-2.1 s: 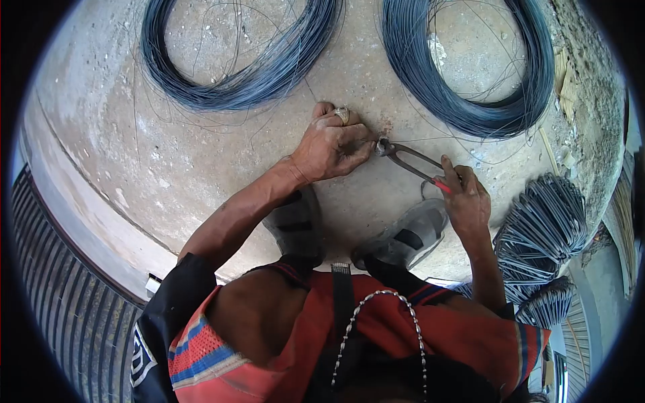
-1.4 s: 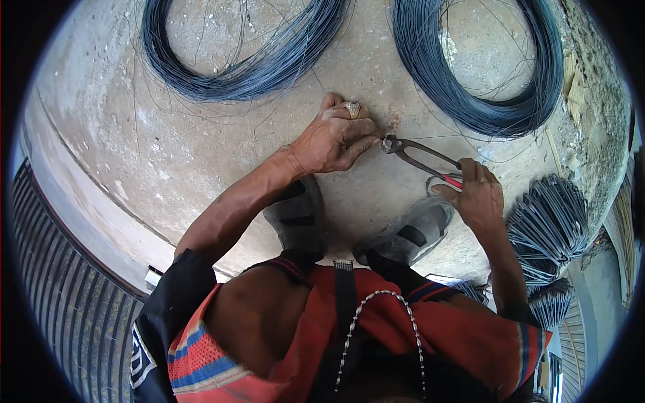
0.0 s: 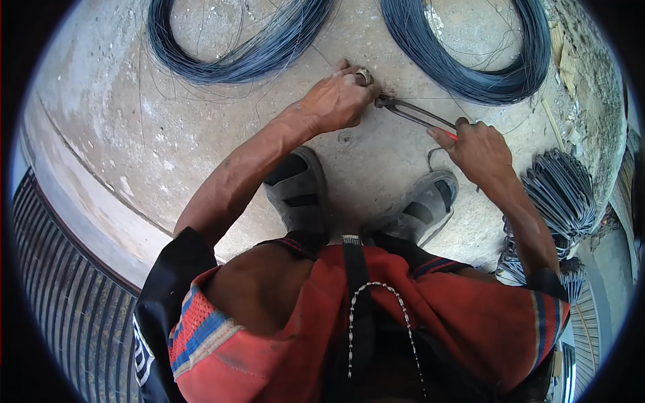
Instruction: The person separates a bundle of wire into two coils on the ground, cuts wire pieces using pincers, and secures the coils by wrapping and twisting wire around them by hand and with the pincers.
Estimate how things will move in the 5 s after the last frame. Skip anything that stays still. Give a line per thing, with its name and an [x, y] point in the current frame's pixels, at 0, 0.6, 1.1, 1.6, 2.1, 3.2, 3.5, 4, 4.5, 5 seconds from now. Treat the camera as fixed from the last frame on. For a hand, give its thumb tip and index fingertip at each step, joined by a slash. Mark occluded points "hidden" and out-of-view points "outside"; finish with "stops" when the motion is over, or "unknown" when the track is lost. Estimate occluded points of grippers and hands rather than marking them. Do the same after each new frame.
pincers with one red handle: [418, 115] [426, 108] [428, 104] [442, 123] [428, 162] [439, 158] stops
coil of blue-grey wire: [238, 10] [238, 10] [238, 10] [238, 10] [238, 10] [256, 39] [258, 39] [260, 39] [258, 35] [240, 36]
left hand: [373, 93]/[377, 88] [369, 82]/[377, 79] [382, 86]/[386, 81] [389, 99]/[395, 71] [297, 95]/[225, 22] [280, 134]/[282, 97] [298, 126]/[293, 93] [293, 129]/[290, 111] [303, 126]/[290, 93] [272, 139]/[263, 102]
right hand: [436, 128]/[468, 141] [442, 128]/[471, 140] [450, 124]/[472, 148] [457, 147]/[475, 147] [445, 185]/[446, 164] [346, 123]/[364, 88] [325, 117]/[332, 101] [350, 107]/[370, 82] [364, 94]/[357, 84] [392, 137]/[389, 131]

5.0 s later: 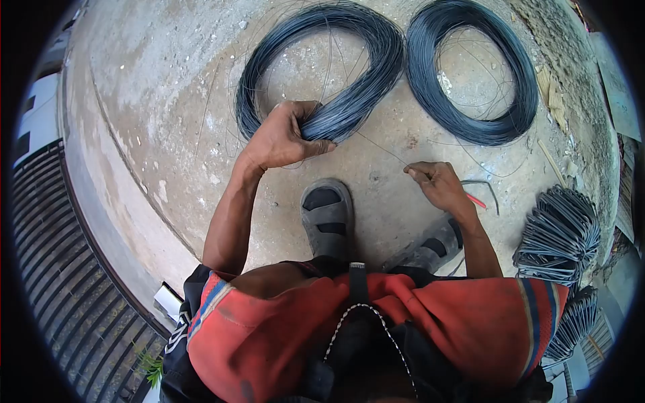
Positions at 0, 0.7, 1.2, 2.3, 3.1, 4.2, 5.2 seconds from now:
pincers with one red handle: [459, 194] [444, 188] stops
coil of blue-grey wire: [319, 76] [317, 69] [339, 75] [337, 97] stops
tangle of loose thin wire loops: hidden hidden hidden [326, 111] [208, 70] [300, 37] [273, 145]
left hand: [330, 149]/[325, 126] [323, 137]/[324, 115] [370, 147]/[358, 120] [373, 169]/[357, 125] [230, 85]/[254, 67] [243, 62]/[242, 70] [116, 58]/[137, 41]
right hand: [413, 171]/[410, 169] [467, 189]/[463, 184] [458, 201]/[457, 193] [406, 159]/[413, 146] [414, 142]/[413, 112] outside/[375, 26] [424, 12]/[399, 29]

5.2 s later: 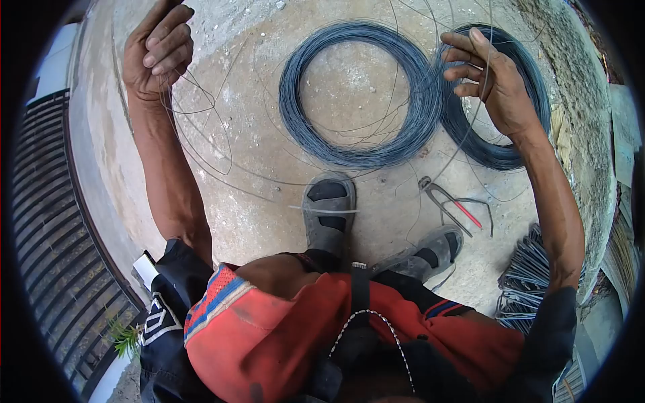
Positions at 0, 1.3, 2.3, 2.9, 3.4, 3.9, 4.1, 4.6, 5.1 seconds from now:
tangle of loose thin wire loops: [302, 126] [349, 30] [306, 38] [343, 25] [380, 50] [364, 59] [404, 58] [496, 39] hidden
left hand: [159, 1]/outside [283, 5]/[279, 4] outside outside outside [329, 6]/outside [339, 126]/[322, 80] [332, 170]/[327, 116] [362, 189]/[362, 140]
right hand: [477, 37]/[443, 44] [445, 45]/[418, 46] [435, 50]/[423, 57] [421, 23]/[420, 54] [380, 70]/[379, 51] [375, 41]/[350, 65] [388, 28]/[361, 40] unknown

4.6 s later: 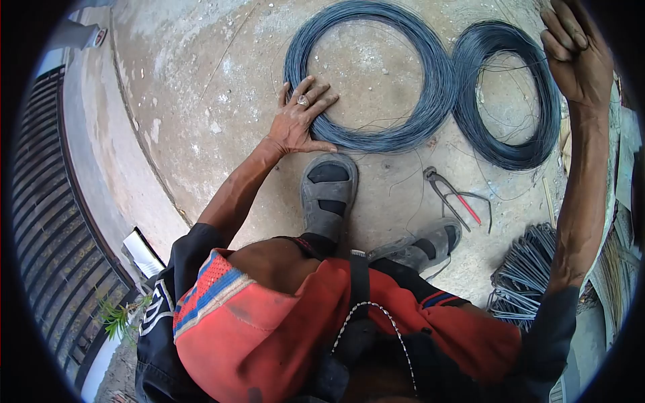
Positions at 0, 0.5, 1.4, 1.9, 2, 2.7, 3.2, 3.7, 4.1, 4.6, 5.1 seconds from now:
pincers with one red handle: [450, 194] [450, 194] [450, 194] [450, 194] [450, 194] [450, 194] [450, 197] [446, 199] [449, 193] [442, 193] [476, 214]
left hand: [336, 152]/[336, 95] [367, 174]/[372, 123] [369, 156]/[360, 122] [367, 153]/[360, 125] [369, 154]/[365, 129] [367, 155]/[375, 124] [406, 178]/[402, 137] [418, 196]/[407, 184] [437, 147]/[422, 154] [390, 137]/[392, 130] [407, 169]/[405, 176]

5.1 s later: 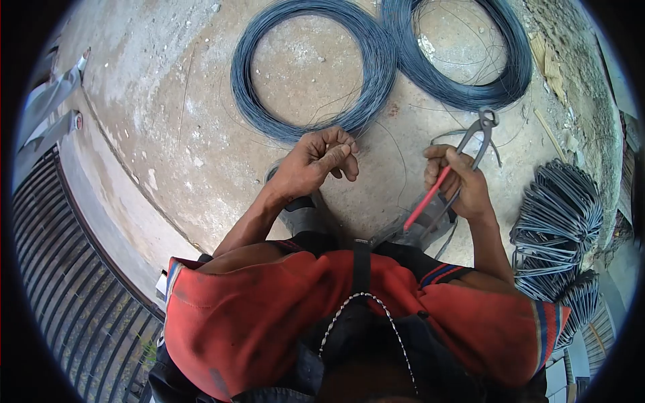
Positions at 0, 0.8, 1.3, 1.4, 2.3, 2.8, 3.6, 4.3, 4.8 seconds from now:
pincers with one red handle: [456, 169] [393, 149] [393, 149] [393, 149] [397, 137] [399, 138] [389, 150] [406, 107] [402, 162]
short piece of thin tie wire: hidden hidden hidden hidden hidden hidden [362, 74] [357, 64] [340, 38]
left hand: [350, 145]/[354, 153] [331, 154]/[339, 158] [337, 159]/[344, 162] [338, 160]/[345, 163] [340, 164]/[345, 168] [342, 164]/[345, 168] [330, 28]/[352, 41] [333, 22]/[342, 45] outside/[310, 10]
right hand: [437, 164]/[421, 154] [394, 159]/[384, 140] [395, 158]/[380, 144] [395, 160]/[380, 145] [399, 142]/[381, 131] [397, 141]/[378, 134] [418, 131]/[382, 180] [405, 116]/[441, 141] [413, 168]/[438, 182]

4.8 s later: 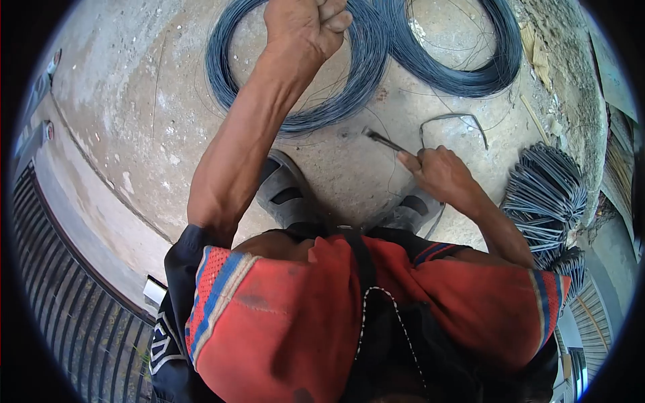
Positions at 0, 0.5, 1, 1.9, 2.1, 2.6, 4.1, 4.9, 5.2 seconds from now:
pincers with one red handle: [395, 148] [434, 146] [438, 141] stops
coil of blue-grey wire: [296, 58] [296, 58] [296, 58] [297, 59] [297, 59] [268, 44] [276, 39] [279, 37] [283, 37]
short piece of thin tie wire: [335, 20] [376, 73] [405, 121] [405, 115] [406, 116] [417, 120] [322, 72] [320, 99] [341, 94]
left hand: outside [348, 109]/[316, 42] [325, 144]/[313, 80] outside outside outside [338, 105]/[299, 68] [322, 104]/[318, 64] [323, 103]/[341, 71]
right hand: [408, 155]/[431, 167] [433, 143]/[433, 169] [435, 140]/[443, 128] [406, 134]/[411, 137] [405, 138]/[411, 142] [411, 138]/[416, 136] [328, 89]/[322, 90] [332, 98]/[327, 98] [349, 102]/[345, 114]

